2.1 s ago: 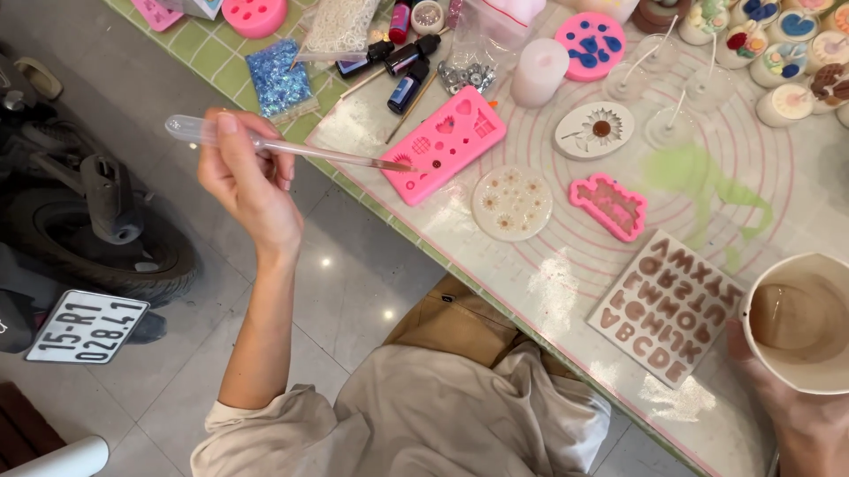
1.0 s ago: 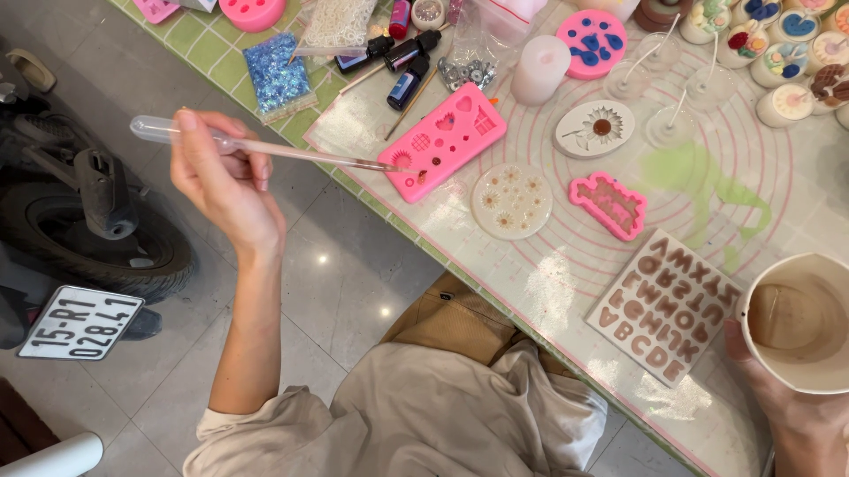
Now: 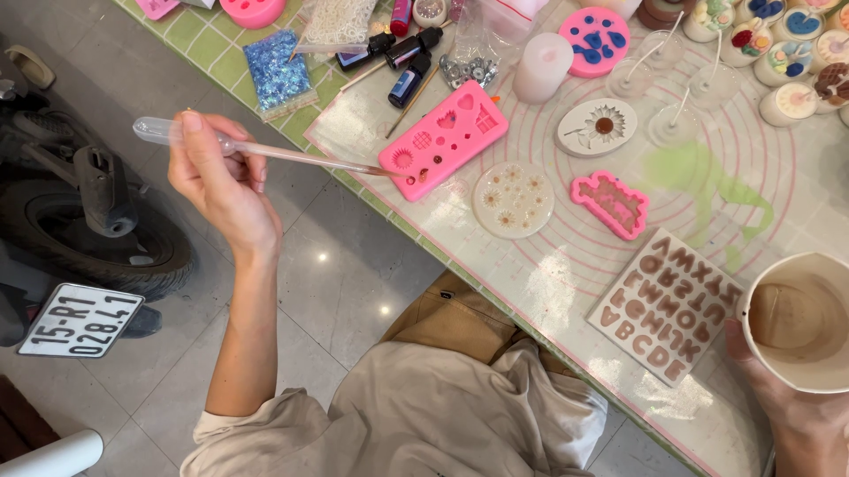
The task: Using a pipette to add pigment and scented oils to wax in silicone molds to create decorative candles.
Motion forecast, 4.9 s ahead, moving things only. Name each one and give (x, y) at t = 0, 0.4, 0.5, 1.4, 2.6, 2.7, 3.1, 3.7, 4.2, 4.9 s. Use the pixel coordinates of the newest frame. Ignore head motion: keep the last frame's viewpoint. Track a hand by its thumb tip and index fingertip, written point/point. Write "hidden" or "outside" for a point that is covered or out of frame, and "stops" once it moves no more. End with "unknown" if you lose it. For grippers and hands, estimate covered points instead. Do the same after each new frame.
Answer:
clear plastic pipette: (260, 150) (259, 151) (254, 151) (293, 119) (285, 109) (283, 110) (271, 117) (268, 118) (275, 121) (710, 340)
white paper cup of brown wax: (801, 323) (802, 322) (803, 323) (808, 324) (803, 320) (804, 320) (805, 320) (809, 322) (810, 321) (785, 329)
left hand: (184, 123)/(234, 146) (182, 125)/(232, 148) (178, 127)/(226, 142) (216, 95)/(258, 108) (204, 87)/(250, 101) (199, 89)/(246, 103) (187, 94)/(232, 110) (189, 95)/(232, 111) (180, 100)/(236, 118) (713, 342)/(722, 324)
right hand: (731, 328)/(770, 314) (731, 328)/(766, 317) (730, 327)/(764, 318) (731, 329)/(792, 309) (729, 327)/(797, 305) (730, 326)/(798, 304) (729, 327)/(801, 302) (730, 327)/(801, 302) (731, 328)/(809, 303) (704, 329)/(799, 302)

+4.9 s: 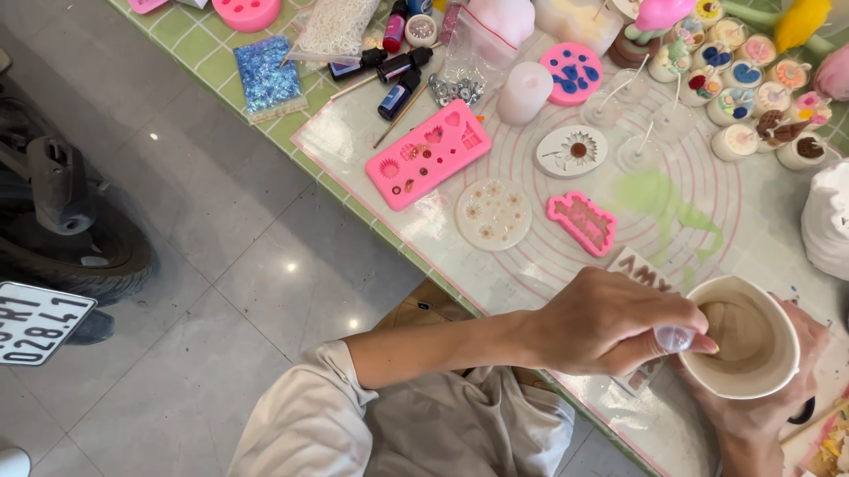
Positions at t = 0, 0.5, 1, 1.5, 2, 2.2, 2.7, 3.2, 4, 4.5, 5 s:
clear plastic pipette: (682, 341) (667, 307) (340, 130) (284, 123) (287, 123) (286, 126) (667, 315) (706, 350) (621, 233) (307, 114) (297, 117)
white paper cup of brown wax: (740, 338) (750, 338) (755, 339) (759, 334) (761, 334) (759, 343) (764, 357) (759, 358) (755, 350) (747, 340) (748, 335)
left hand: (684, 343)/(692, 326) (673, 316)/(680, 307) (281, 105)/(319, 124) (219, 96)/(255, 115) (222, 95)/(259, 115) (218, 105)/(258, 123) (636, 314)/(645, 301) (728, 353)/(737, 338) (569, 192)/(585, 212) (253, 81)/(282, 102) (238, 84)/(272, 109)
right hand: (671, 337)/(752, 313) (683, 336)/(762, 316) (687, 337)/(770, 322) (687, 340)/(765, 316) (688, 341)/(765, 319) (688, 340)/(766, 317) (705, 339)/(817, 314) (706, 338)/(810, 314) (700, 337)/(793, 313) (684, 338)/(771, 322) (684, 336)/(775, 319)

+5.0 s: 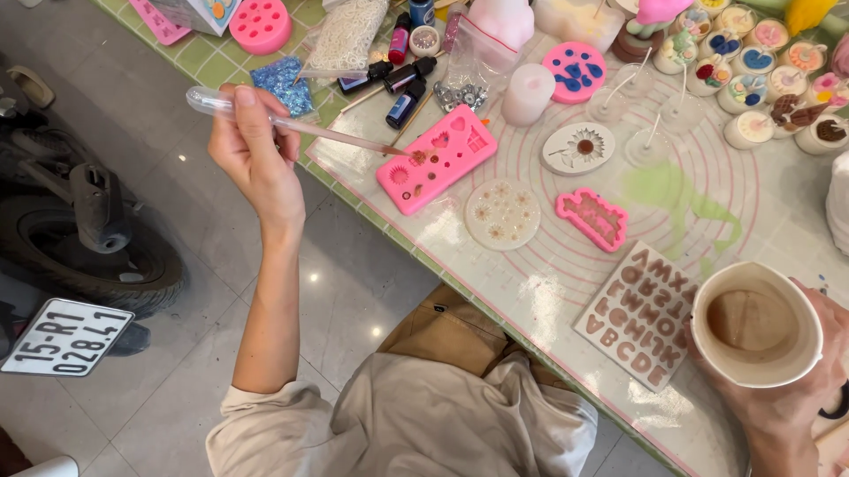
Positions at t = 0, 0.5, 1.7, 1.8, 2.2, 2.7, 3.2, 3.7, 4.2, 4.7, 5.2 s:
clear plastic pipette: (297, 126) (292, 125) (295, 125) (284, 126) (624, 291) (688, 314) (428, 144) (612, 263) (712, 330) (725, 327) (546, 184)
white paper cup of brown wax: (756, 325) (757, 324) (757, 321) (756, 321) (756, 324) (760, 338) (764, 336) (783, 356) (775, 355) (774, 352) (777, 340)
left hand: (240, 96)/(273, 119) (233, 95)/(268, 118) (236, 95)/(271, 118) (228, 99)/(264, 117) (621, 289)/(626, 290) (693, 305)/(701, 299) (345, 108)/(389, 126) (574, 246)/(591, 252) (730, 328)/(743, 321) (769, 339)/(753, 321) (499, 153)/(520, 175)
right hand: (692, 329)/(783, 307) (695, 327)/(783, 306) (694, 325)/(783, 305) (693, 326)/(782, 304) (692, 328)/(772, 303) (696, 333)/(783, 315) (698, 334)/(775, 312) (761, 338)/(813, 306) (724, 334)/(829, 309) (714, 332)/(826, 307) (715, 336)/(810, 306)

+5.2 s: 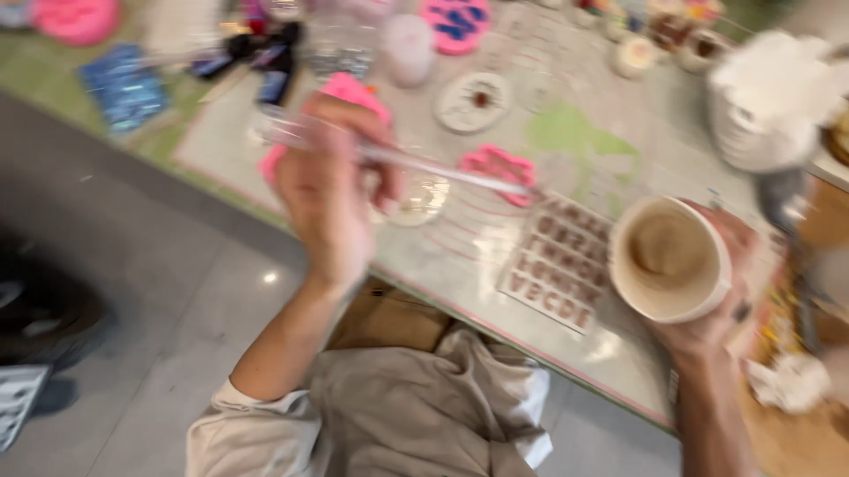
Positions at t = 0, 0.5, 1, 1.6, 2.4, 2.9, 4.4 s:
clear plastic pipette: (395, 158) (112, 154) (108, 149) (100, 150) (112, 155) (112, 151) outside
white paper cup of brown wax: (669, 260) (667, 244) (668, 245) (664, 245) (666, 245) (666, 243) (771, 279)
left hand: (326, 134)/(369, 152) (27, 135)/(89, 147) (20, 130)/(88, 146) (13, 128)/(85, 145) (24, 132)/(93, 151) (27, 133)/(92, 149) (843, 234)/outside
right hand: (619, 267)/(690, 222) (604, 264)/(658, 225) (606, 267)/(661, 227) (605, 264)/(669, 229) (607, 262)/(671, 228) (607, 260)/(675, 228) (756, 303)/outside

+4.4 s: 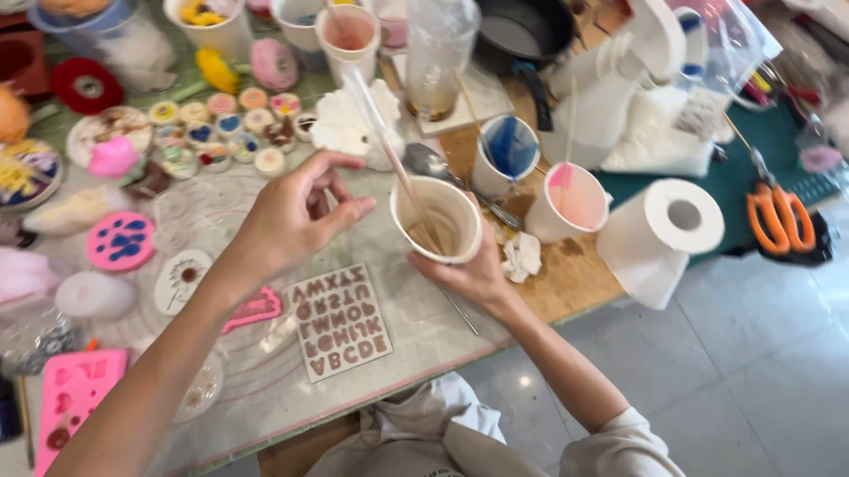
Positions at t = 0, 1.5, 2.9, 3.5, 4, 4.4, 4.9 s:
clear plastic pipette: (395, 162) (631, 204) stops
white paper cup of brown wax: (436, 220) (572, 234) stops
left hand: (367, 207)/(360, 168) (191, 303)/(195, 280) (253, 164)/(261, 150) (257, 151)/(250, 133) (265, 137)/(255, 131) outside/(318, 12) (387, 12)/(370, 11)
right hand: (412, 257)/(438, 194) (570, 292)/(631, 277) unknown

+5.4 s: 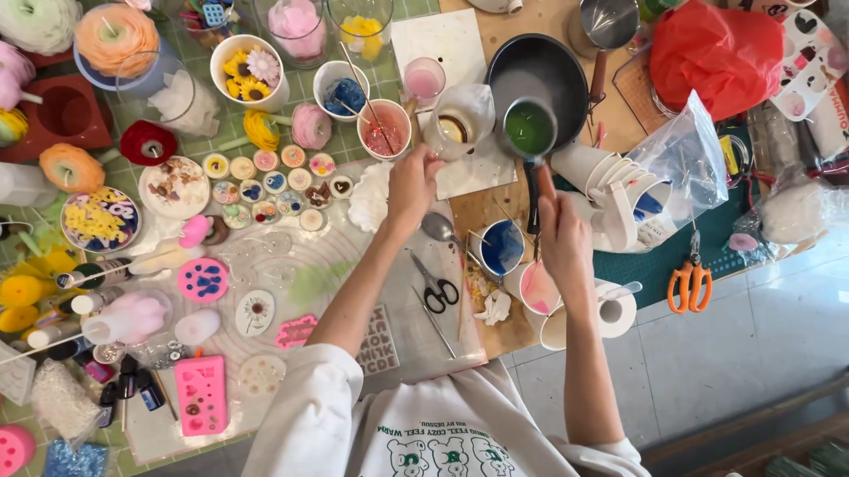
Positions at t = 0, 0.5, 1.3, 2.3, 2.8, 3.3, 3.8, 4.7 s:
small metal pot of green wax with wooden handle: (529, 129) (504, 153) (487, 170) (485, 163) (487, 160) (467, 159) stops
tall clear pitcher with amber residue: (460, 119) (467, 108) (451, 103) stops
left hand: (441, 162)/(433, 160) (445, 150)/(438, 136) (493, 210)/(481, 218) (481, 206)/(477, 218) (468, 197)/(463, 213) (449, 211)/(440, 209) (290, 370)/(289, 366) (314, 412)/(311, 415)
right hand: (545, 201)/(549, 205) (527, 215)/(536, 215) (503, 224)/(504, 231) (469, 240)/(490, 227) (480, 247)/(498, 222) (493, 235)/(505, 220) (425, 312)/(423, 306) (399, 327)/(395, 322)

